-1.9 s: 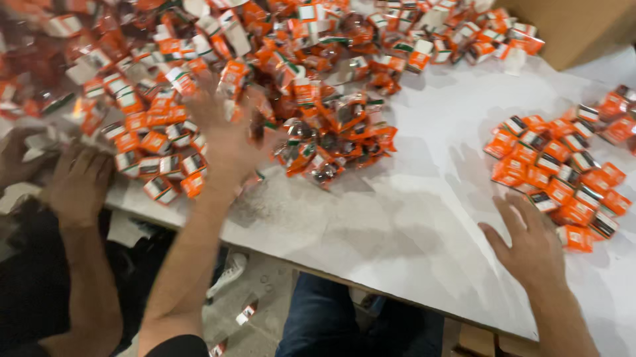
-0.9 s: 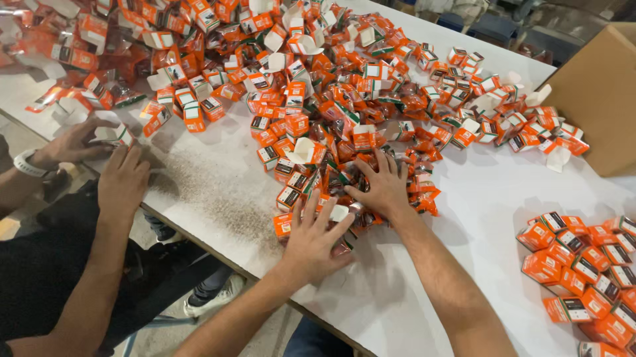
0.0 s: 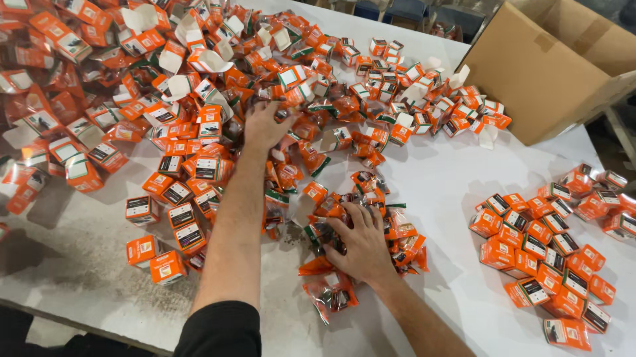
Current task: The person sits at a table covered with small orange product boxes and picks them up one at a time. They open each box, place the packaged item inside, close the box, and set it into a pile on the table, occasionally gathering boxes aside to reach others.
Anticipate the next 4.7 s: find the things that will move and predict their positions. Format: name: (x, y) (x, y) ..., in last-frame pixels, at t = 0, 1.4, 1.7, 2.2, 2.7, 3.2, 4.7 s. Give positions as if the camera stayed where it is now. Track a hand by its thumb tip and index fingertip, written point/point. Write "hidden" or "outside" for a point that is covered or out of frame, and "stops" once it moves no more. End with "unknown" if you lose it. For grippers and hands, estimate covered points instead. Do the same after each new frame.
small orange product box: hidden (271, 194) (286, 184) (366, 329) (391, 335) (392, 323) (382, 342)
orange and clear plastic packet: hidden outside (359, 353) (401, 333) (422, 338) (427, 333) (413, 351)
bunch of small orange boxes: (182, 203) (182, 203) (182, 203) (182, 203) (182, 203) (180, 209) (144, 243)
bunch of orange plastic packets: (363, 238) (417, 290) stops
left hand: (308, 109)/(286, 88) (271, 201)/(270, 184) (306, 189)/(299, 179) (353, 339)/(367, 329) (366, 353)/(379, 339) (243, 195)/(222, 164) (354, 338)/(369, 335)
right hand: (327, 248)/(330, 219) outside/(339, 356) (351, 341)/(345, 329) (392, 320)/(394, 307) (408, 327)/(412, 316) (409, 322)/(417, 308) (401, 346)/(409, 330)

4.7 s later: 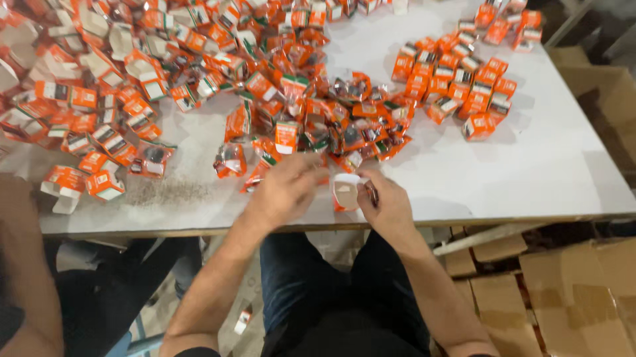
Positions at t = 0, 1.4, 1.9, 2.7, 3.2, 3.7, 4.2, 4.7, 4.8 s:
orange and clear plastic packet: (371, 191) (383, 195) (345, 194) (345, 192) (346, 191) (348, 185) hidden hidden hidden
left hand: (309, 183)/(316, 173) (353, 208)/(347, 176) (351, 209)/(343, 183) (339, 209)/(335, 189) (337, 207)/(333, 193) (346, 204)/(338, 191) (347, 205)/(337, 194) (350, 205)/(339, 180) (350, 207)/(345, 185)
right hand: (360, 191)/(363, 177) (373, 212)/(395, 182) (348, 202)/(348, 187) (341, 205)/(345, 185) (348, 202)/(355, 175) (353, 198)/(357, 176) (357, 188)/(363, 173) (353, 198)/(352, 184) (353, 199)/(352, 187)

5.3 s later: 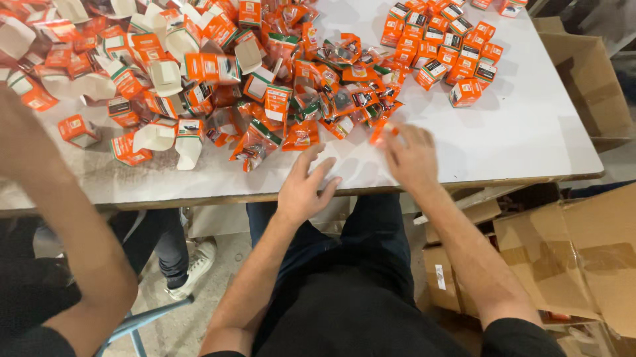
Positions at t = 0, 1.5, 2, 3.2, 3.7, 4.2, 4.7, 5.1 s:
small orange product box: (384, 132) (475, 92) stops
small orange product box: hidden (318, 175) (334, 167) (337, 171) (340, 167) (339, 167) (341, 168) (342, 174)
orange and clear plastic packet: hidden (358, 175) (362, 176) (339, 171) (340, 168) (338, 168) hidden hidden
left hand: (338, 180)/(332, 159) (323, 191)/(303, 159) (321, 181)/(320, 171) (340, 186)/(335, 155) (338, 184)/(326, 163) (339, 183)/(333, 165) (338, 186)/(334, 169) (338, 188)/(324, 163)
right hand: (385, 146)/(384, 131) (353, 162)/(345, 158) (351, 164)/(353, 160) (344, 163)/(343, 156) (344, 181)/(341, 162) (352, 176)/(367, 150) (348, 174)/(355, 154) (345, 187)/(341, 167)

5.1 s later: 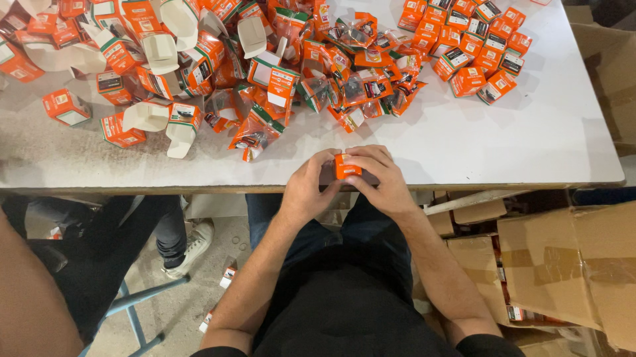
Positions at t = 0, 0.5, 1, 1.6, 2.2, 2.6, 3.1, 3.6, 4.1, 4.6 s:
small orange product box: (347, 167) (347, 167) (453, 88) stops
small orange product box: (281, 88) (281, 88) (281, 88) (281, 88) (334, 148) (343, 165) (341, 162) (340, 163) (341, 166) (337, 159)
orange and clear plastic packet: (256, 132) (256, 132) (283, 149) (329, 174) (369, 174) (370, 158) (372, 171) (345, 150) (342, 160) (336, 163)
left hand: (342, 182)/(330, 155) (339, 189)/(341, 178) (278, 165)/(266, 149) (272, 112)/(292, 83) (325, 147)/(321, 142) (334, 156)/(322, 159) (343, 180)/(341, 145) (347, 179)/(337, 137) (349, 179)/(342, 148) (345, 177)/(339, 145)
right hand: (350, 180)/(347, 160) (349, 186)/(349, 168) (400, 145)/(411, 125) (336, 181)/(326, 168) (356, 171)/(362, 155) (358, 156)/(367, 145) (361, 182)/(377, 148) (342, 163)/(347, 142) (354, 169)/(352, 158) (346, 163)/(343, 155)

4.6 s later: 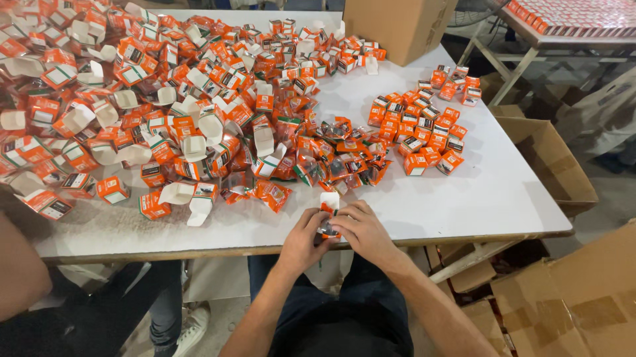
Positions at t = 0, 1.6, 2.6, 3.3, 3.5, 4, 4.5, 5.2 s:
small orange product box: (328, 224) (327, 221) (327, 226) (324, 232) (326, 231) (329, 228) (408, 175) (408, 175)
small orange product box: (267, 165) (267, 165) (267, 165) (267, 165) (267, 165) (267, 165) (267, 165) (285, 185)
orange and clear plastic packet: (272, 194) (272, 194) (272, 194) (272, 194) (272, 194) (272, 194) (312, 224) (301, 225)
right hand: (336, 228)/(333, 221) (331, 221)/(338, 214) (332, 230)/(341, 209) (328, 245)/(324, 225) (328, 237)/(325, 223) (338, 248)/(333, 234) (321, 235)/(321, 201) (322, 227)/(318, 215)

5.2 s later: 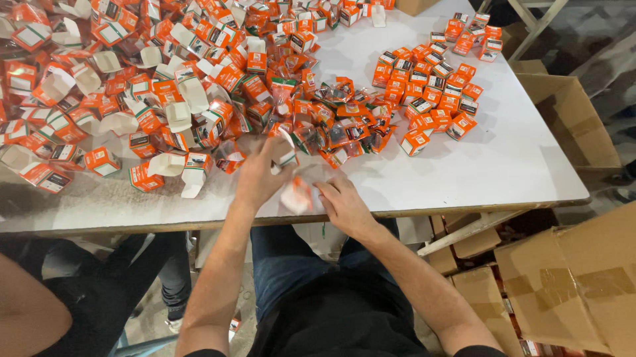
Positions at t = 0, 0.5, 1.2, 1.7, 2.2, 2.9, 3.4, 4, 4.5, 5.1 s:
small orange product box: (414, 142) (414, 142) (414, 142) (414, 142) (414, 142) (414, 142) (414, 142) (414, 142) (414, 142) (419, 129)
small orange product box: (283, 155) (319, 173) (324, 187) (325, 184) (327, 185) (334, 187) (336, 186) (338, 191) (336, 195) (404, 140)
orange and clear plastic packet: (301, 195) (333, 184) (346, 190) (357, 188) (335, 182) (335, 191) hidden hidden hidden hidden
left hand: (294, 166)/(282, 139) (326, 189)/(315, 167) (314, 195)/(307, 191) (333, 201)/(326, 173) (332, 203)/(326, 168) (339, 206)/(333, 178) (335, 204)/(332, 185) (337, 208)/(328, 193) (338, 209)/(324, 186) (336, 209)/(332, 193)
right hand: (323, 197)/(319, 185) (341, 184)/(336, 169) (339, 187)/(339, 178) (350, 189)/(358, 174) (342, 200)/(333, 185) (339, 186)/(340, 177) (340, 194)/(339, 178) (344, 195)/(344, 176) (339, 201)/(334, 189) (396, 142)/(406, 131)

